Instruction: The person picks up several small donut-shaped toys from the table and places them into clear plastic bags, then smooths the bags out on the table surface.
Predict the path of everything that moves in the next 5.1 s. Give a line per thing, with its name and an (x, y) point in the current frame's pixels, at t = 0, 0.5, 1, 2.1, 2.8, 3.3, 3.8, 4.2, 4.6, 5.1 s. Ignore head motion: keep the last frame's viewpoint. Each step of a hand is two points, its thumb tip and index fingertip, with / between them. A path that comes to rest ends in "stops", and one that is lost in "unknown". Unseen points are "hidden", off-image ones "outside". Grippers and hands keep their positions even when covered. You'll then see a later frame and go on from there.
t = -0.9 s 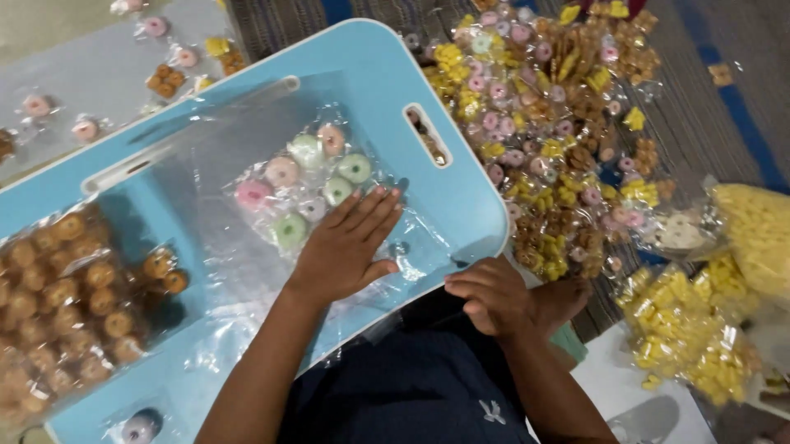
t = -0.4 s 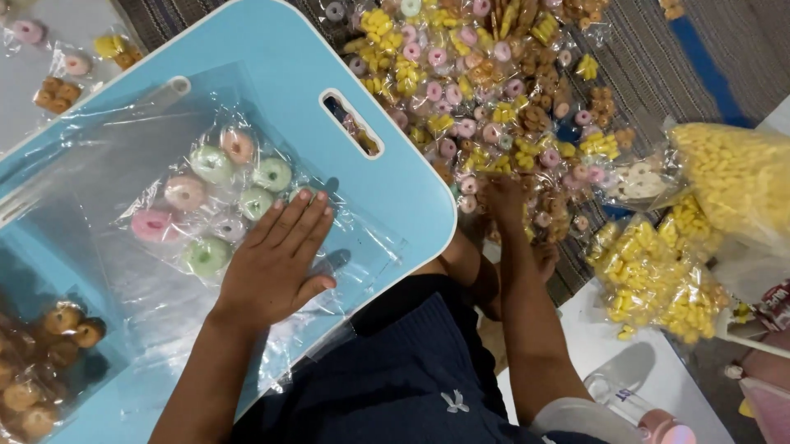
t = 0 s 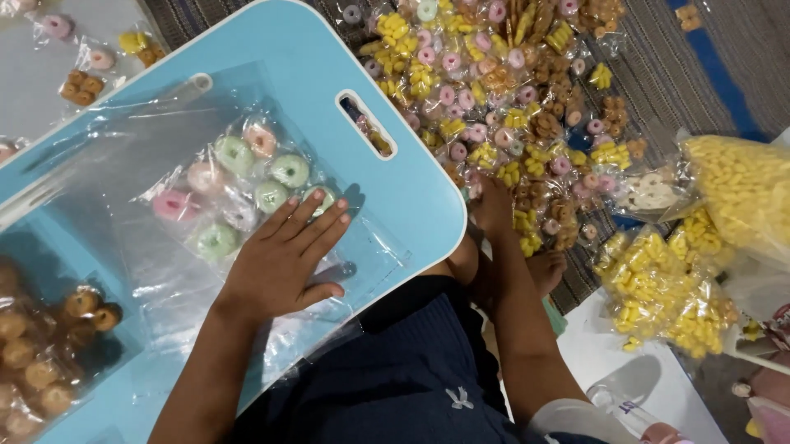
wrapped pale pink donut toy: (474, 187) (530, 175) (274, 316) (277, 330) (270, 309) (275, 317) (283, 300) (439, 209) (319, 299) (266, 262)
clear plastic bag of pastel donuts: (265, 212) (265, 212) (265, 212) (265, 212) (265, 212) (265, 212) (265, 212) (258, 213) (244, 227) (243, 234)
left hand: (347, 298)/(349, 217) (359, 327)/(333, 259) (267, 326)/(254, 293) (265, 316)/(269, 311) (234, 310)/(241, 283) (266, 314)/(266, 288) (246, 319)/(243, 288) (289, 308)/(280, 301) (288, 307)/(289, 302) (301, 330)/(288, 310)
right hand: (471, 200)/(470, 179) (521, 175)/(528, 164) (292, 335)/(289, 249) (291, 315)/(283, 291) (288, 320)/(280, 266) (289, 324)/(287, 250) (319, 302)/(324, 236) (434, 237)/(454, 215) (351, 310)/(324, 308) (302, 292)/(279, 268)

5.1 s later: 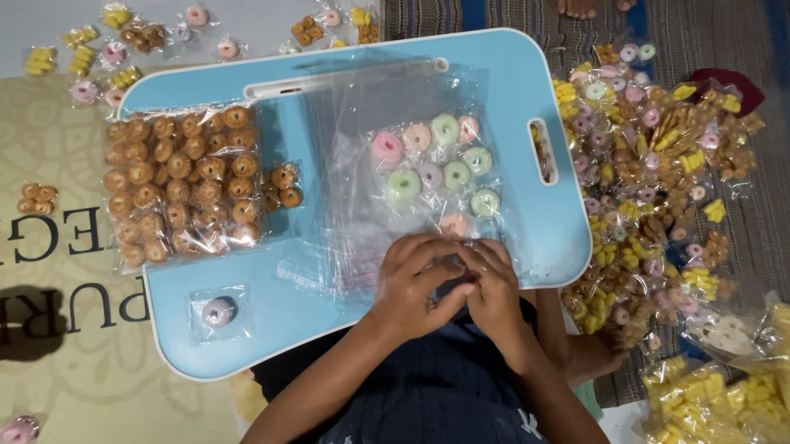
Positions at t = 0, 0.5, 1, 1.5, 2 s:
wrapped pale pink donut toy: (454, 226) (467, 204) stops
left hand: (479, 283)/(466, 266) (471, 249)/(455, 190) (465, 254)/(453, 193) stops
right hand: (462, 261)/(453, 236) (469, 248)/(465, 210) (451, 256)/(469, 213) (444, 264)/(476, 212) (437, 288)/(471, 232)

